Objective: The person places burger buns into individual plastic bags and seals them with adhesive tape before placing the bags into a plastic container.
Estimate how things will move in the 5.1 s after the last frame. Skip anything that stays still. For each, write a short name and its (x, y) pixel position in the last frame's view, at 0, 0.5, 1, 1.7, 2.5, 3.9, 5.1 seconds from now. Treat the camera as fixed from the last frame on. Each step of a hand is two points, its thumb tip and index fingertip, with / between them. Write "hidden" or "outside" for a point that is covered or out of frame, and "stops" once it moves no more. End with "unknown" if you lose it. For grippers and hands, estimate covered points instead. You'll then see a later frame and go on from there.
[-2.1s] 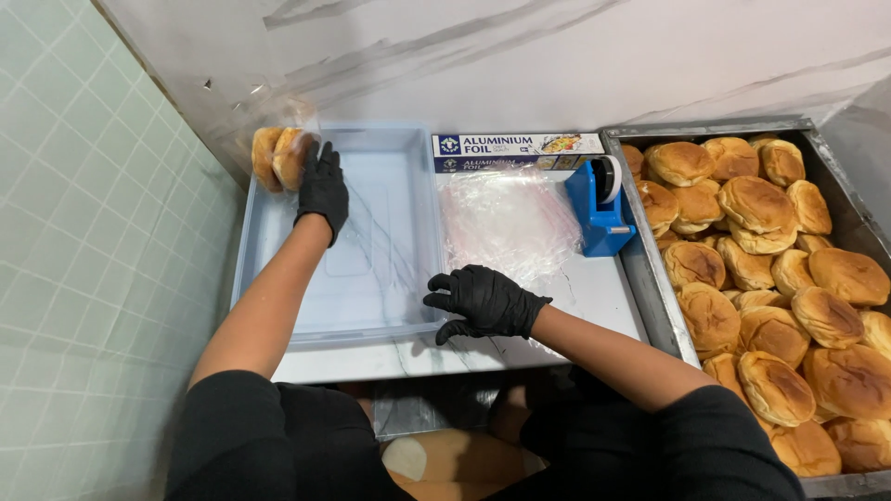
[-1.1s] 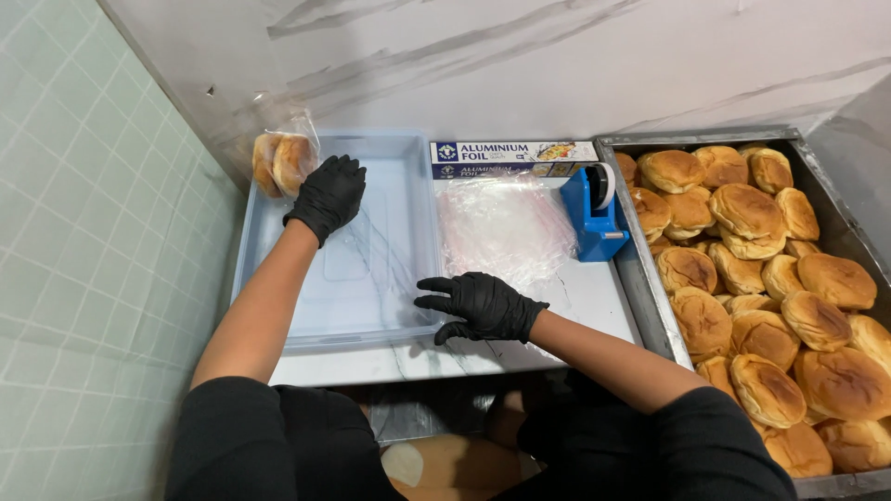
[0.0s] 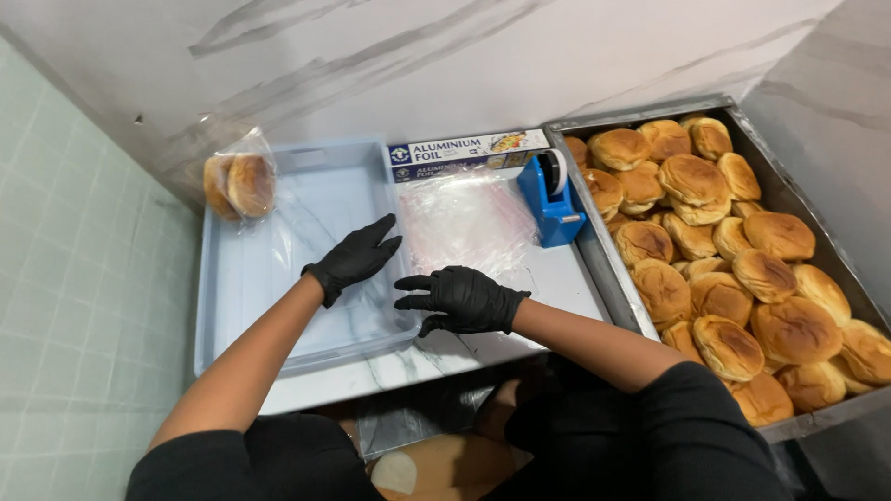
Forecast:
clear plastic bag: hidden hidden hidden hidden (473, 223) (508, 205) (513, 237)
left hand: (400, 236)/(390, 218) (406, 238)/(410, 199) (432, 269)/(433, 237) (450, 269)/(445, 234) (456, 221)/(437, 204) (475, 186)/(467, 170) (488, 212)/(475, 193)
right hand: (417, 337)/(400, 306) (555, 162)/(554, 148) (682, 180)/(715, 148) (531, 196)/(524, 183) (496, 213)/(497, 207) (533, 191)/(542, 174) (545, 196)/(552, 190)

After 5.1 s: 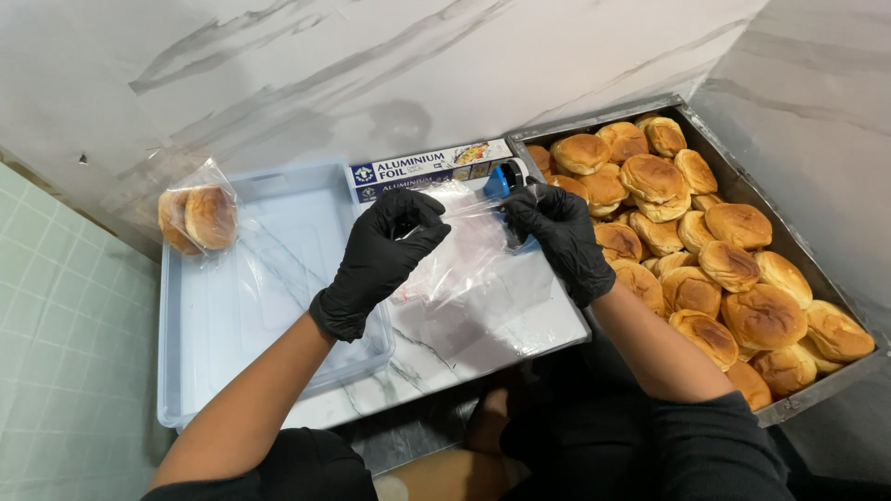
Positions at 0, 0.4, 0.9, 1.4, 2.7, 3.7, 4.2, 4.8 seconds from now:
clear plastic bag: (476, 250) (481, 259) (474, 249) (474, 251) (448, 247) (451, 249) stops
left hand: (448, 227)/(433, 210) (448, 234)/(437, 237) (445, 236)/(440, 239) (446, 232)/(440, 245) (410, 237)/(416, 250) (408, 253)/(418, 250) (410, 248)/(419, 248) (416, 244)/(421, 241)
right hand: (505, 207)/(511, 200) (502, 210)/(504, 205) (501, 210)/(504, 195) (506, 204)/(496, 184) (686, 136)/(687, 127) (586, 195)/(593, 191) (598, 223)/(606, 221) (615, 279)/(620, 260)

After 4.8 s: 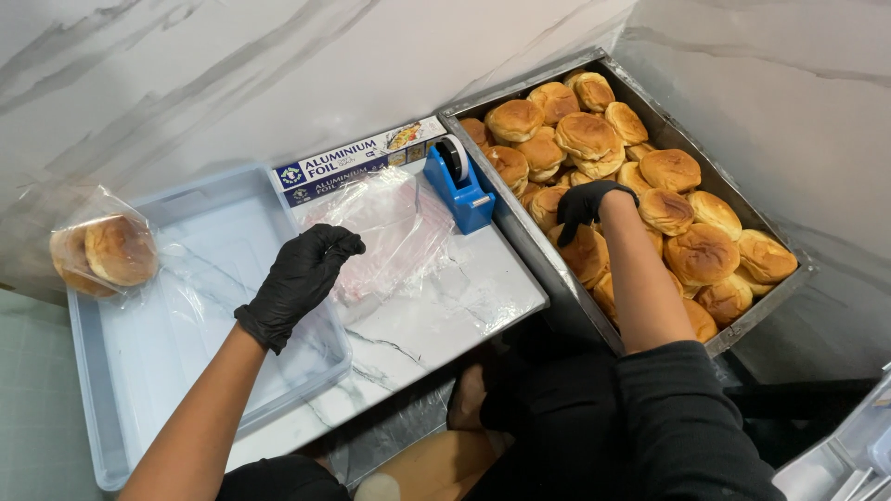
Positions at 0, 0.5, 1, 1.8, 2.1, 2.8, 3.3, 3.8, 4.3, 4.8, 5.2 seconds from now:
burger bun: (582, 252) (571, 196) (404, 182) (400, 222) (396, 231) (397, 248) (394, 213) (390, 176) (359, 208) (359, 211) (353, 225)
clear plastic bag: (395, 239) (403, 250) (426, 280) (428, 274) (423, 276) (418, 278) (387, 248) (384, 205) (364, 221) stops
left hand: (353, 243)/(359, 239) (359, 241)/(371, 249) (388, 267)/(397, 278) (387, 261)/(400, 271) (382, 255)/(395, 267) (373, 251)/(387, 257) (322, 208)/(330, 197) (310, 214)/(358, 193) (319, 218)/(345, 189) (316, 204)/(347, 195) (319, 213)/(341, 202)
right hand: (563, 243)/(566, 222) (571, 182)/(579, 148) (427, 156)/(413, 108) (407, 204)/(417, 177) (404, 213)/(404, 184) (404, 246)/(383, 209) (405, 200)/(399, 167) (430, 149)/(430, 130) (390, 185)/(399, 152) (406, 173)/(417, 177) (407, 180)/(415, 184)

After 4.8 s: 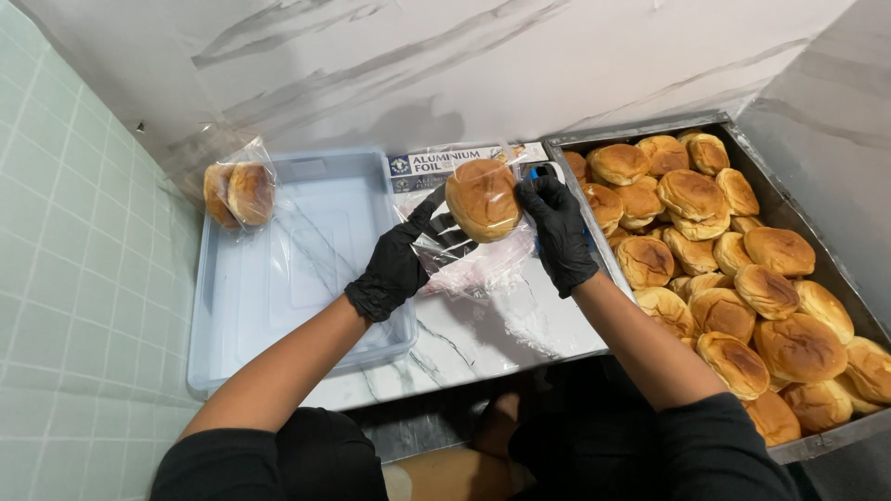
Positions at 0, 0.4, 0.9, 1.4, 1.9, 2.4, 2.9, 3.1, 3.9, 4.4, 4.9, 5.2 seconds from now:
burger bun: (483, 199) (474, 210) (476, 234) (477, 234) (468, 234) (456, 237) (465, 239) (464, 237) (462, 228) (458, 226) stops
clear plastic bag: (466, 218) (467, 222) (477, 239) (484, 244) (482, 242) (470, 244) (478, 243) (477, 241) (476, 236) stops
left hand: (430, 190)/(457, 190) (430, 198)/(450, 194) (457, 241)/(459, 212) (451, 232)/(464, 217) (443, 228)/(454, 215) (445, 223)/(450, 197) (452, 244)/(456, 202) (443, 230)/(454, 205) (438, 214)/(459, 209) (443, 220)/(458, 206) (435, 214)/(459, 220) (443, 225)/(459, 218)
right hand: (513, 183)/(521, 190) (512, 189)/(518, 195) (539, 198)/(527, 194) (525, 243)/(524, 200) (494, 248)/(504, 201) (495, 260)/(498, 241) (501, 252)/(500, 232) (493, 258)/(498, 241) (495, 262)/(491, 243) (492, 260)/(488, 245) (486, 271)/(483, 245) (499, 247)/(485, 232)

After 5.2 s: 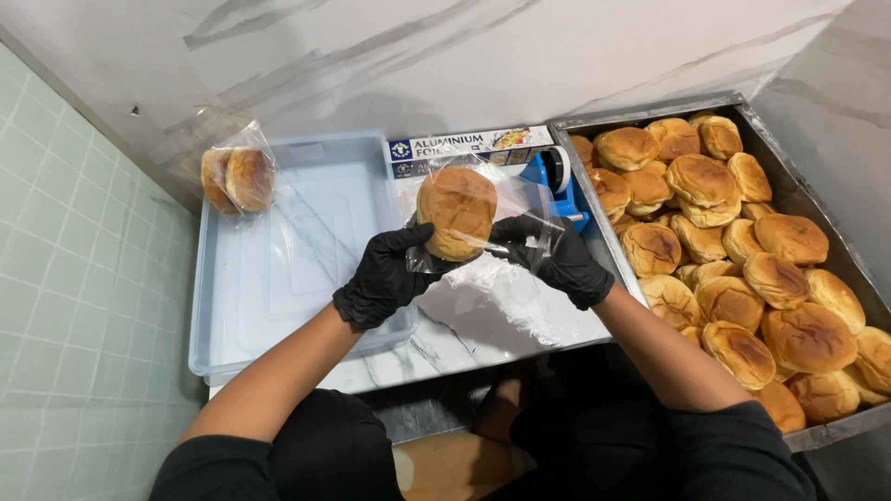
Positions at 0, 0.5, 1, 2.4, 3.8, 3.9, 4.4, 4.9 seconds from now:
burger bun: (457, 213) (457, 210) (469, 218) (482, 212) (448, 209) (447, 209) (447, 209) (435, 200)
clear plastic bag: (480, 220) (483, 216) (493, 225) (501, 224) (472, 211) (471, 211) (472, 208) (461, 198)
left hand: (445, 212)/(461, 204) (449, 228)/(454, 196) (457, 269)/(458, 252) (465, 243)/(475, 213) (450, 216)/(441, 195) (449, 215)/(438, 192) (445, 214)/(442, 195) (433, 207)/(423, 188)
right hand: (503, 234)/(488, 218) (495, 225)/(503, 190) (482, 221)/(484, 196) (511, 208)/(507, 217) (599, 165)/(520, 176) (590, 181)/(505, 183) (493, 228)/(501, 172) (542, 191)/(554, 151)

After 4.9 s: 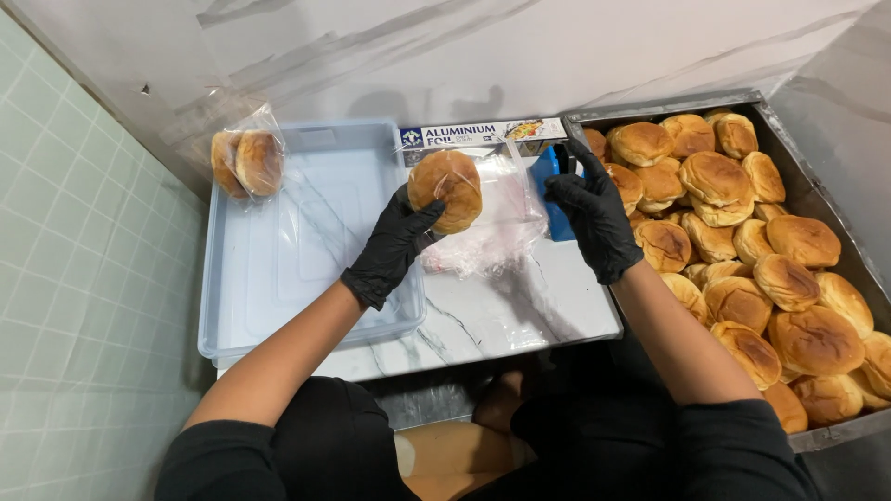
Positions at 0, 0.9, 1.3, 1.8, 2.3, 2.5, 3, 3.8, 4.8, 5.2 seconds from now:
burger bun: (445, 191) (433, 182) (448, 194) (462, 206) (472, 215) (473, 217) (480, 217) (495, 214) (496, 211) (495, 206)
clear plastic bag: (472, 189) (455, 176) (474, 193) (489, 208) (498, 218) (498, 220) (504, 220) (516, 221) (520, 216) (518, 213)
left hand: (444, 198)/(434, 178) (427, 189)/(422, 170) (445, 196)/(440, 175) (457, 208)/(456, 185) (469, 217)/(469, 195) (468, 221)/(472, 202) (474, 227)/(475, 204) (475, 233)/(474, 193) (475, 259)/(480, 210) (455, 222)/(451, 170)
right hand: (555, 185)/(568, 144) (499, 240)/(502, 242) (544, 200)/(544, 188) (531, 208)/(535, 189) (511, 232)/(513, 204) (508, 234)/(511, 202) (494, 213)/(511, 199) (491, 215)/(502, 194) (504, 202)/(511, 181) (525, 197)/(523, 190)

